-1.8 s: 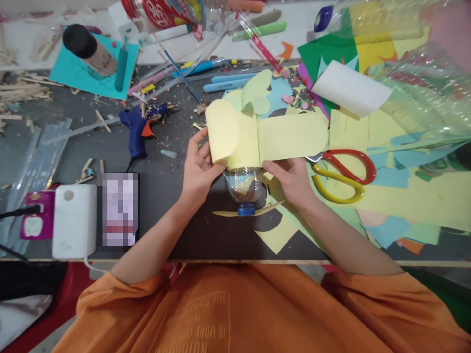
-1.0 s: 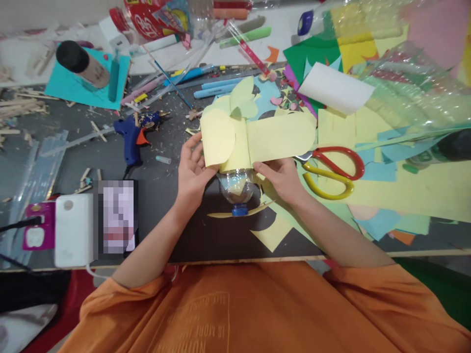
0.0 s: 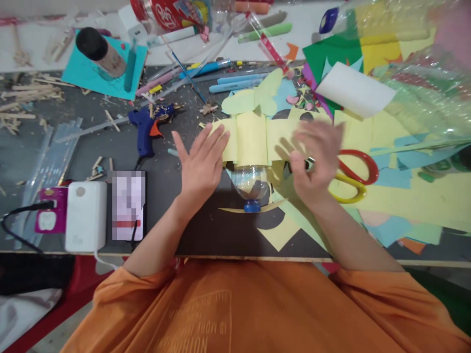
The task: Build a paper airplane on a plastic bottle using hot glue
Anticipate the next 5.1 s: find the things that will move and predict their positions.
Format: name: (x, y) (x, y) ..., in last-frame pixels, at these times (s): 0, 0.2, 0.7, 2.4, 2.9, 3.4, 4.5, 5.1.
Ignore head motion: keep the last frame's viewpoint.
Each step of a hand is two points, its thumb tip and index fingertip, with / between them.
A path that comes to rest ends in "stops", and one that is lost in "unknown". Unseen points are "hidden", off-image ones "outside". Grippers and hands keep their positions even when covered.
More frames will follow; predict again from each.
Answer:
plastic bottle airplane with yellow paper wings: (251, 140) (254, 139) (249, 141) (245, 116) (239, 98) (241, 99) (214, 178) (217, 157)
light blue paper piece with curved cutout: hidden hidden hidden hidden hidden hidden (244, 101) (255, 101)
left hand: (226, 156)/(231, 137) (232, 163)/(241, 140) (233, 164)/(234, 143) (191, 146)/(202, 130) (194, 139)/(187, 124) (203, 153)/(208, 148) (184, 199)/(177, 166) (195, 180)/(182, 143)
right hand: (299, 152)/(294, 133) (284, 155)/(268, 140) (265, 168)/(260, 139) (279, 125)/(274, 109) (269, 86)/(262, 86) (277, 92)/(268, 92) (297, 134)/(294, 127) (274, 108)/(283, 100)

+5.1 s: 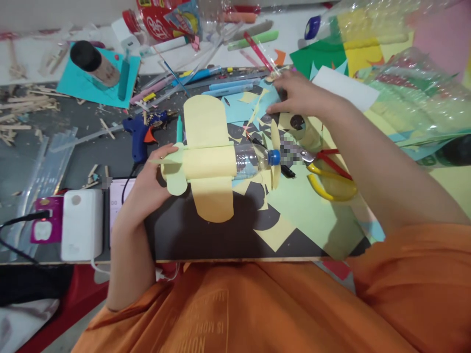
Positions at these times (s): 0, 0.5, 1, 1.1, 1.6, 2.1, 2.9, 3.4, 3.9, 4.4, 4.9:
plastic bottle airplane with yellow paper wings: (210, 162) (212, 137) (215, 100) stops
scissors with red and yellow handles: (315, 162) (315, 162) (315, 162) (315, 162) (315, 162) (315, 162) (322, 165) (315, 175) (307, 189) (295, 207) (291, 206)
light blue paper piece with curved cutout: (247, 106) (339, 70) (302, 135) (290, 138) (244, 163) (240, 168) (219, 156) (227, 157) (221, 155) (227, 158) (229, 158)
left hand: (190, 184)/(177, 149) (194, 158)/(174, 128) (176, 122)/(148, 86) (173, 125)/(154, 95) (246, 168)/(234, 173) (251, 172)/(246, 188) (227, 159)/(221, 176) (233, 162)/(224, 170) (230, 160)/(219, 165) (234, 167)/(227, 173) (234, 167)/(226, 173)
right hand: (265, 112)/(273, 104) (332, 80)/(334, 99) (302, 139)/(310, 149) (291, 143)/(298, 152) (257, 162)/(262, 169) (257, 164)/(264, 171) (327, 177)/(322, 162) unknown

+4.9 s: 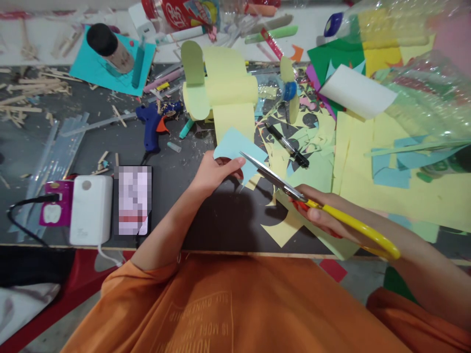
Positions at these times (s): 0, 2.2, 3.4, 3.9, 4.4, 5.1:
scissors with red and yellow handles: (305, 200) (289, 197) hidden hidden (325, 188) (345, 160)
light blue paper piece with curved cutout: (241, 151) (250, 155) (253, 165) (252, 167) (226, 159) (204, 156)
left hand: (246, 160)/(237, 166) (257, 156)/(241, 179) (255, 157)/(242, 177) (253, 159)/(242, 178) (222, 144)/(218, 159) (251, 167)/(256, 166)
right hand: (301, 208)/(292, 209) (293, 208)/(284, 215) unknown

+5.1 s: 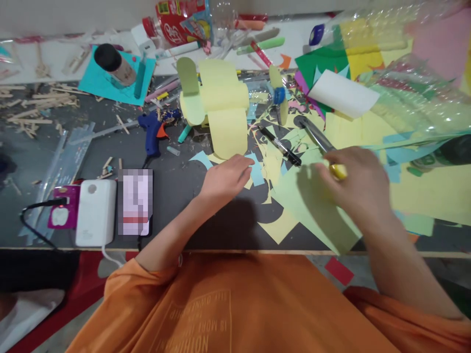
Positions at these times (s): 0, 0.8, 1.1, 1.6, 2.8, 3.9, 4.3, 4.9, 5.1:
scissors with red and yellow handles: (332, 157) (338, 160) (338, 160) (338, 160) (338, 160) (338, 162) (340, 188) (307, 202) (294, 207)
light blue paper strip: (255, 170) (254, 165) (263, 155) (244, 161) (241, 168) (229, 171) (228, 163) stops
left hand: (246, 167)/(251, 166) (238, 157)/(242, 161) (243, 162)/(241, 168) (246, 159)/(237, 175) (256, 169)/(248, 184) (252, 171)/(247, 183) (251, 170)/(240, 187) (249, 170)/(246, 179) (248, 172)/(245, 180)
right hand: (313, 166)/(313, 166) (254, 177)/(262, 171) (260, 168)/(269, 173) (254, 178)/(253, 162) (256, 173)/(265, 183) (343, 179)/(341, 159) (333, 201)/(329, 193) unknown

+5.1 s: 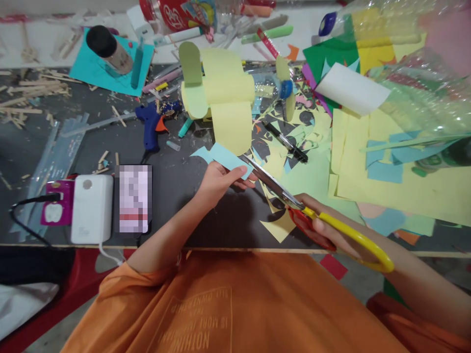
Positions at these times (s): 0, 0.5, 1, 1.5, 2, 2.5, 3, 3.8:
scissors with red and yellow handles: (302, 207) (302, 208) (298, 207) (299, 209) (300, 210) (293, 207) (290, 208) hidden
right hand: (310, 224)/(293, 221) (312, 225)/(293, 222) (308, 226)/(286, 219) (304, 223)/(284, 213) (306, 223)/(293, 223) (298, 220)/(283, 220) (300, 221)/(279, 215) unknown

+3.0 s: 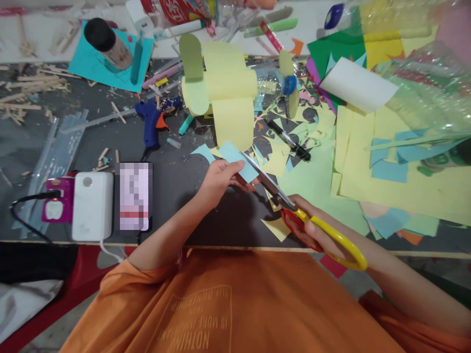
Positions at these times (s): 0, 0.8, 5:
left hand: (252, 160)/(249, 181) (252, 164)/(251, 183) (246, 169)/(245, 187)

